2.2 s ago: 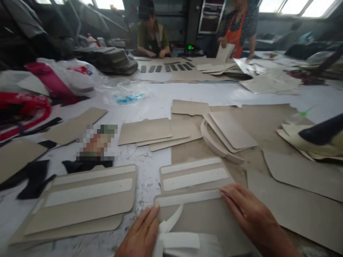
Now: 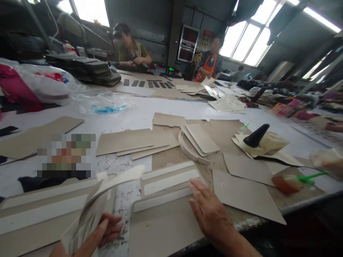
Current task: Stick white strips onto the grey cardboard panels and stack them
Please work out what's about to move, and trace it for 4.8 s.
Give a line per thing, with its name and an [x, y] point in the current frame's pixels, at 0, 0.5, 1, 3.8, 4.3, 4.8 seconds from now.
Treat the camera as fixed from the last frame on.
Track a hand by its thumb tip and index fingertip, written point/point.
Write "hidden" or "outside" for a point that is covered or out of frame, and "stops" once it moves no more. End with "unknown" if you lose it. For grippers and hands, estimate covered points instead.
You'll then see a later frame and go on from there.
bunch of white strips: hidden hidden [159, 227] hidden hidden [96, 235]
grey cardboard panel: [166, 225] [171, 218] [172, 226] [180, 217] stops
narrow white strip: [163, 198] [164, 198] [168, 197] [172, 195] stops
wide white strip: hidden hidden hidden [185, 146] [187, 150] [181, 194]
right hand: [192, 200]/[189, 184] [191, 216]/[190, 195] [190, 218]/[188, 197] [191, 154]/[192, 152] [194, 154]/[196, 154] [195, 206]/[194, 210]

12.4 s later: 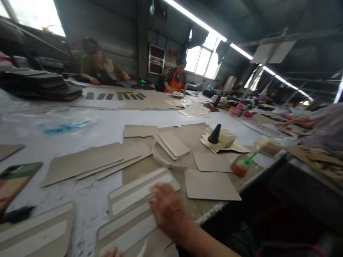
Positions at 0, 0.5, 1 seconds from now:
grey cardboard panel: [137, 234] [141, 247] outside
narrow white strip: [128, 218] [138, 219] [125, 218]
wide white strip: [134, 235] [141, 236] [129, 251]
right hand: [149, 203]/[146, 198] [175, 208]/[177, 206] [182, 205]/[185, 200]

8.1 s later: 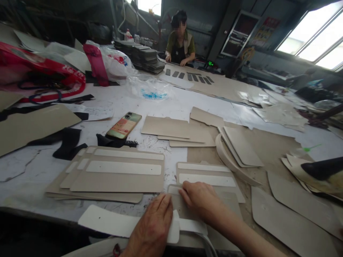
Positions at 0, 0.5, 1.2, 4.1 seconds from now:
bunch of white strips: [171, 227] [173, 223] [178, 222] [183, 219]
narrow white strip: [180, 191] [178, 191] [197, 193] [203, 192]
left hand: [162, 216]/[174, 203] [165, 213]/[175, 202] [165, 210]/[175, 201] [165, 210]/[176, 201]
right hand: [182, 189]/[185, 194] [182, 188]/[184, 193] [211, 191]/[213, 196] [237, 210]/[225, 196]

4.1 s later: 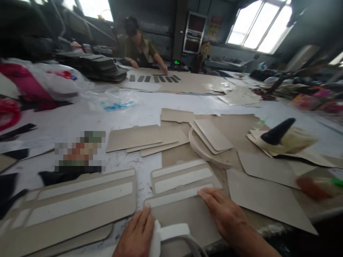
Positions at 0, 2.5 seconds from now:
grey cardboard panel: [188, 220] [182, 198]
right hand: [209, 203]/[196, 193] [198, 145]/[199, 149]

